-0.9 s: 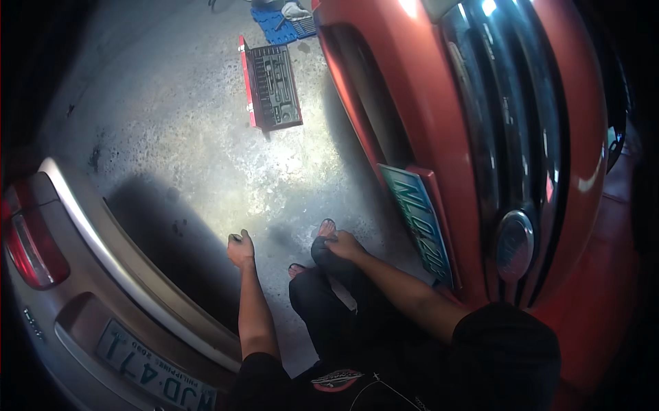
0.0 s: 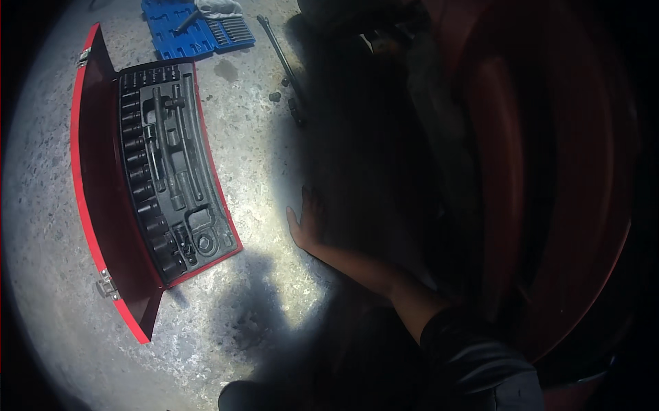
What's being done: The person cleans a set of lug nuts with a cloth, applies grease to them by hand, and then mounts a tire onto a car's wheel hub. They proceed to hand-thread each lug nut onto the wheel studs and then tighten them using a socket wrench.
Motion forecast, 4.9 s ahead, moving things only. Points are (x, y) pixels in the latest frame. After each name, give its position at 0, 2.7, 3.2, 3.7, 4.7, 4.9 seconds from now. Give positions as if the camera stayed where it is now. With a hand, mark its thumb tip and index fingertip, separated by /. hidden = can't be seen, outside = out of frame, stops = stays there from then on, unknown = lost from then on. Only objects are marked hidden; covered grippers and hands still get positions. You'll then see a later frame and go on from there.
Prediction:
right hand: (290, 210)/(307, 189) (399, 152)/(403, 145) (349, 70)/(355, 70) (357, 66)/(352, 70) (284, 105)/(307, 92) (281, 106)/(298, 98)

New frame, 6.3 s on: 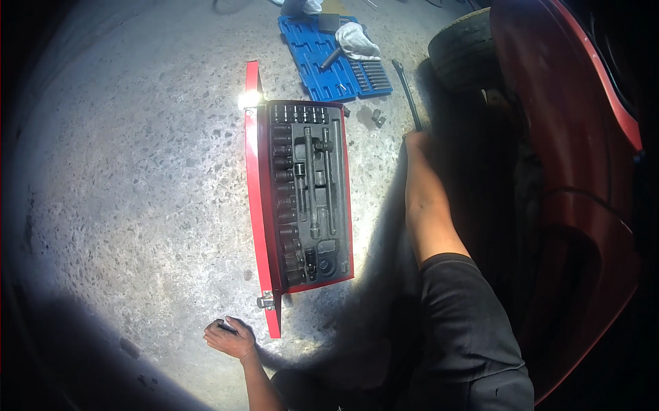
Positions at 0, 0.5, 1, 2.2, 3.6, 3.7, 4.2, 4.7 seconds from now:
handful of metal lug nuts: hidden (392, 129) (371, 250) (290, 356) (361, 157) (365, 155) (355, 158) (352, 169)
black socket: (222, 326) (226, 324) (226, 316) (237, 348) hidden hidden hidden hidden
left hand: (227, 317)/(220, 323) (229, 317)/(222, 322) (227, 310)/(220, 315) (217, 328)/(230, 339) (350, 123)/(345, 123) (342, 131)/(338, 131) (339, 115)/(333, 116) (347, 121)/(344, 127)
right hand: (415, 132)/(420, 138) (392, 125)/(401, 130) (388, 254)/(370, 267) (248, 384)/(259, 384) (364, 126)/(375, 140) (367, 125)/(377, 138) (361, 129)/(363, 139) (359, 141)/(363, 152)

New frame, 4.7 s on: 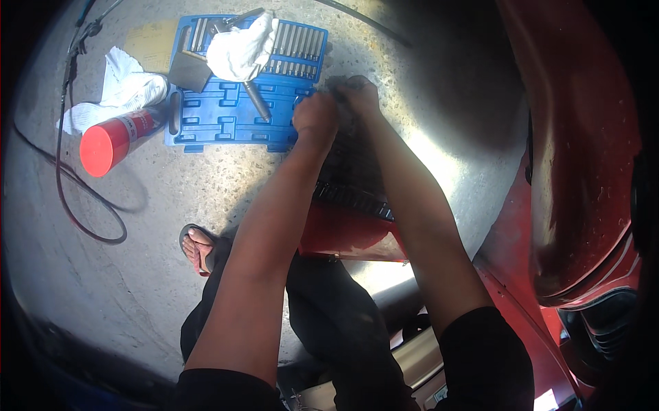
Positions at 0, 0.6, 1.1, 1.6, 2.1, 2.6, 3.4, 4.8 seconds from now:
handful of metal lug nuts: (342, 87) (340, 236) hidden hidden hidden hidden hidden outside
left hand: (324, 109)/(324, 111) (237, 272)/(235, 281) unknown
right hand: (335, 86)/(344, 84) (374, 184)/(357, 183) unknown

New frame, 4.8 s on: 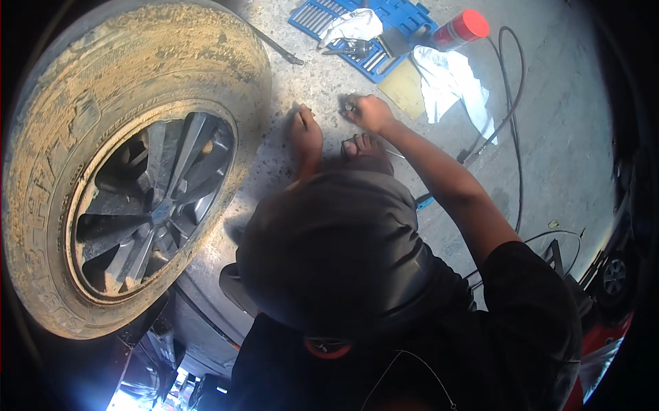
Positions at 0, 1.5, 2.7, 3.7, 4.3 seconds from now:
black socket: hidden (186, 295) (190, 306) (197, 331) (193, 320)
left hand: (308, 108)/(308, 114) (196, 295)/(193, 290) (196, 311)/(194, 303) (202, 332)/(203, 325) (195, 325)/(196, 319)
right hand: (348, 115)/(348, 104) (403, 112)/(404, 105) (337, 123)/(334, 113) (330, 103)/(329, 96) (337, 139)/(340, 128)

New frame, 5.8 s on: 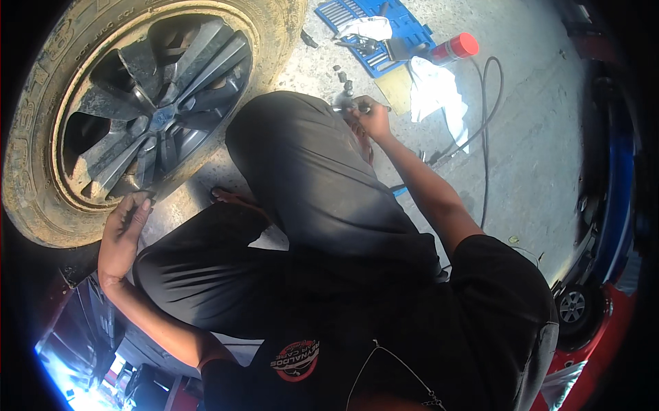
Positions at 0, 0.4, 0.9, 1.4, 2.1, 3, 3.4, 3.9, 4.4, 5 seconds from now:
black socket: (142, 198) (148, 226) (147, 229) (147, 225) hidden hidden hidden hidden hidden hidden
single metal lug nut: hidden (350, 88) (347, 83) (357, 72) hidden (153, 125) (168, 126) (163, 123) (168, 124) (157, 133)
left hand: (145, 205)/(150, 202) (146, 229)/(149, 222) (144, 235)/(145, 225) (145, 234)/(146, 224) (91, 236)/(72, 217) (151, 119)/(151, 121) (163, 123)/(160, 121) (159, 119)/(159, 121) (158, 125)/(178, 121) (155, 130)/(154, 133)
right hand: (351, 111)/(354, 100) (360, 93)/(362, 93) (343, 87)/(353, 82) (355, 81)/(360, 65) (92, 248)/(56, 237) (186, 22)/(196, 19) (226, 23)/(229, 23) (196, 126)/(181, 125) (180, 147)/(167, 141) (212, 136)/(209, 121)

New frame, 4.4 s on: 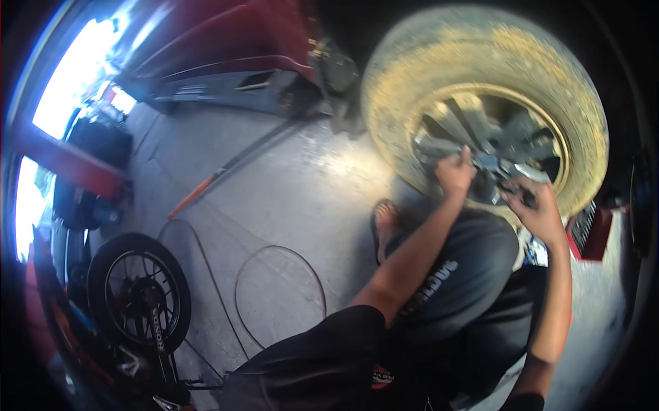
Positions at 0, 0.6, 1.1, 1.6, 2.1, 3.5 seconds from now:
left hand: (465, 148)/(468, 164) (471, 152)/(463, 149) (469, 150)/(464, 150) (388, 121)/(349, 113) (390, 87)/(363, 70) (374, 91)/(365, 74)
right hand: (508, 198)/(509, 187) (507, 214)/(511, 207) (506, 212)/(509, 205) (582, 183)/(605, 188) (574, 189)/(605, 181) (579, 188)/(610, 178)

